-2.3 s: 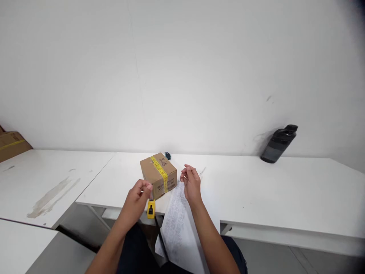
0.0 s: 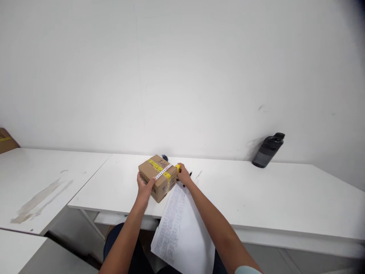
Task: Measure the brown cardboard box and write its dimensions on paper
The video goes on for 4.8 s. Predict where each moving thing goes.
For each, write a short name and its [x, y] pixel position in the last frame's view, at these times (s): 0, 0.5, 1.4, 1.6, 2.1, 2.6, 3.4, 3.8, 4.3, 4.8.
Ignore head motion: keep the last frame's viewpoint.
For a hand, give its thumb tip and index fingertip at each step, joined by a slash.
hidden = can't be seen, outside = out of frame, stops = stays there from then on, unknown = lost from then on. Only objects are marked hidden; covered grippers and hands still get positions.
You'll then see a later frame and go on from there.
yellow tape measure: [179, 167] [183, 158] [175, 159] [175, 158] [177, 158] stops
right hand: [175, 169]/[178, 163] [177, 159]/[184, 153] [170, 163]/[176, 152] [170, 162]/[176, 152] [171, 161]/[177, 152] [171, 161]/[177, 152] [172, 162]/[178, 152] [172, 162]/[178, 152] stops

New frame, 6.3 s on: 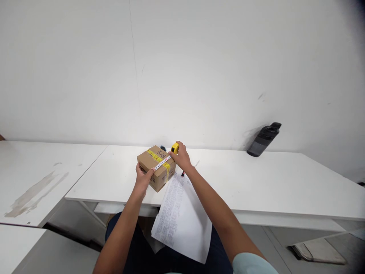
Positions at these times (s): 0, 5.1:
brown cardboard box with yellow tape: [156, 168] [141, 185]
left hand: [155, 167]/[142, 161] [106, 234]/[97, 216]

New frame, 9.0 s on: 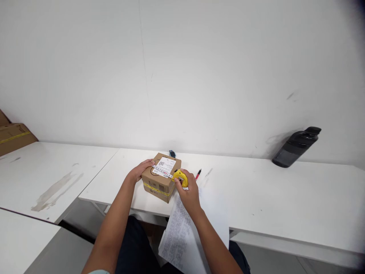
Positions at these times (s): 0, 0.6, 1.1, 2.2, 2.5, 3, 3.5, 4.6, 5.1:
brown cardboard box with yellow tape: [161, 177] [166, 179] [164, 184] [166, 177] [167, 176] [167, 177] [170, 177] [172, 176] [173, 177]
yellow tape measure: [180, 178] [181, 175] [182, 191] [180, 195] [181, 195] [198, 196] [236, 204] outside outside
handwritten sheet of paper: [191, 234] [191, 234] [191, 234] [191, 234] [200, 230] [215, 237] stops
left hand: [157, 162]/[158, 162] [158, 161]/[150, 166] stops
right hand: [178, 179]/[181, 171] [180, 181]/[186, 167] [181, 196]/[186, 183] [180, 201]/[180, 188] [182, 201]/[181, 188] [197, 201]/[200, 190] [229, 209]/[231, 195] [350, 252]/[349, 226] unknown

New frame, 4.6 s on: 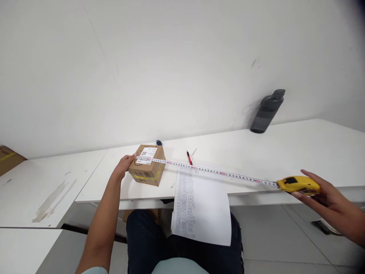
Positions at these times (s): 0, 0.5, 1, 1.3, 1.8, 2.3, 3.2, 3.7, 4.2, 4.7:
yellow tape measure: [298, 185] [316, 189] [292, 185] [230, 174] [161, 159] [144, 157] [140, 151] stops
red and black pen: [189, 158] [189, 158] [189, 158] [189, 158] [189, 158] [189, 158] [185, 160] [193, 167] [209, 170] [208, 171]

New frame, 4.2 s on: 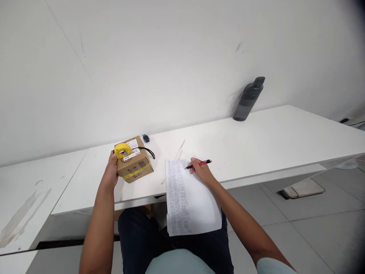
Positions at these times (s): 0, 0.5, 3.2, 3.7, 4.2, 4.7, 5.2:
brown cardboard box with yellow tape: [133, 160] [134, 159] hidden hidden [134, 164] [133, 169] [134, 166]
yellow tape measure: [122, 150] [122, 150] [122, 150] [122, 150] [122, 150] [123, 156] [154, 146]
red and black pen: [198, 164] [197, 165] [201, 164] [201, 164] [196, 164] [158, 175] [158, 175]
right hand: [191, 158]/[189, 168] [188, 162]/[192, 172] [193, 160]/[196, 170] [193, 160]/[196, 170] [194, 161]/[193, 155] [116, 165]/[112, 147] [152, 149]/[148, 143]

